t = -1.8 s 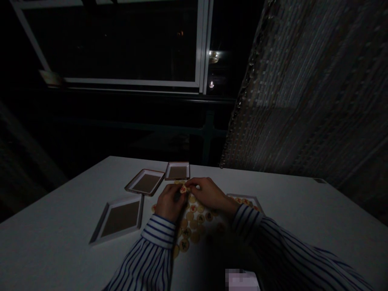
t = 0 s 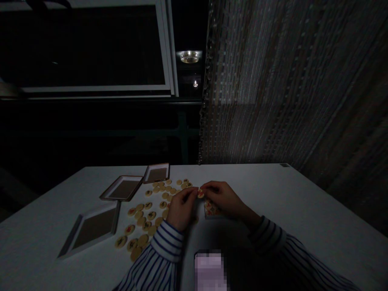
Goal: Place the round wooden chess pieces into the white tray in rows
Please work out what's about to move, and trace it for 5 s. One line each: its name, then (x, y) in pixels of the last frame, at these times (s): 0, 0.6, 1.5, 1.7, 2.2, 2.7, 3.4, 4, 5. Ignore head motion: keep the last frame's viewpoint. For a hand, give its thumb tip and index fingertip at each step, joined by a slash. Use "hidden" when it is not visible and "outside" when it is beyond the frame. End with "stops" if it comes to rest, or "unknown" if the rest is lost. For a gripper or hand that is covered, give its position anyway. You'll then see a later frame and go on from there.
round wooden chess piece with red character: (201, 194) (207, 197) (212, 189) (216, 186) (223, 186) (225, 189) (225, 191) (225, 192) hidden
left hand: (198, 191)/(200, 189) (206, 195)/(205, 194) (207, 200)/(207, 197) (210, 206)/(210, 201) (211, 213)/(210, 203) stops
right hand: (204, 191)/(199, 190) (209, 193)/(204, 193) (214, 193)/(208, 186) (218, 190)/(213, 183) (224, 188)/(221, 184) (227, 191)/(224, 188) (229, 192)/(225, 191) stops

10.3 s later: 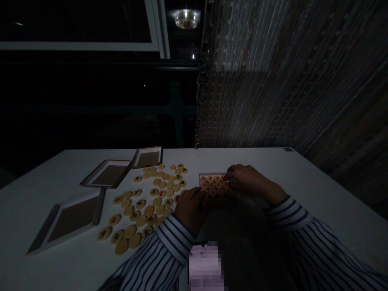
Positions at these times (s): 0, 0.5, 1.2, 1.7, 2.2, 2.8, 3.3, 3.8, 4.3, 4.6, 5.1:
left hand: (205, 200)/(207, 193) (205, 201)/(206, 193) (205, 201)/(206, 192) (205, 201)/(205, 192) (204, 202)/(205, 193) (205, 202)/(206, 193) (205, 202)/(205, 193) (204, 203)/(204, 194) (203, 205)/(204, 195) (203, 205)/(203, 194) (183, 188)/(180, 180)
right hand: (231, 183)/(225, 180) (230, 185)/(224, 182) (230, 183)/(225, 179) (234, 185)/(228, 180) (232, 192)/(225, 189) (233, 192)/(225, 188) (234, 190)/(227, 186) (242, 204)/(231, 185) (241, 203)/(230, 186) (241, 203)/(231, 187) (241, 193)/(237, 182)

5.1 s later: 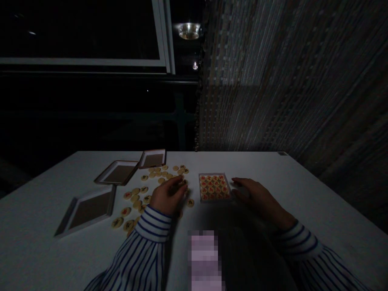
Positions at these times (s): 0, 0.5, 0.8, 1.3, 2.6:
round wooden chess piece with dark character: (191, 203) (191, 203) (191, 203) (191, 202) (196, 189)
left hand: (185, 185)/(182, 178) (187, 186)/(187, 180) (192, 201)/(190, 192) (191, 206)/(190, 201) (196, 193)/(196, 184)
right hand: (235, 190)/(232, 181) (222, 184)/(218, 181) (210, 183)/(209, 184) (204, 193)/(201, 191) (213, 189)/(210, 188)

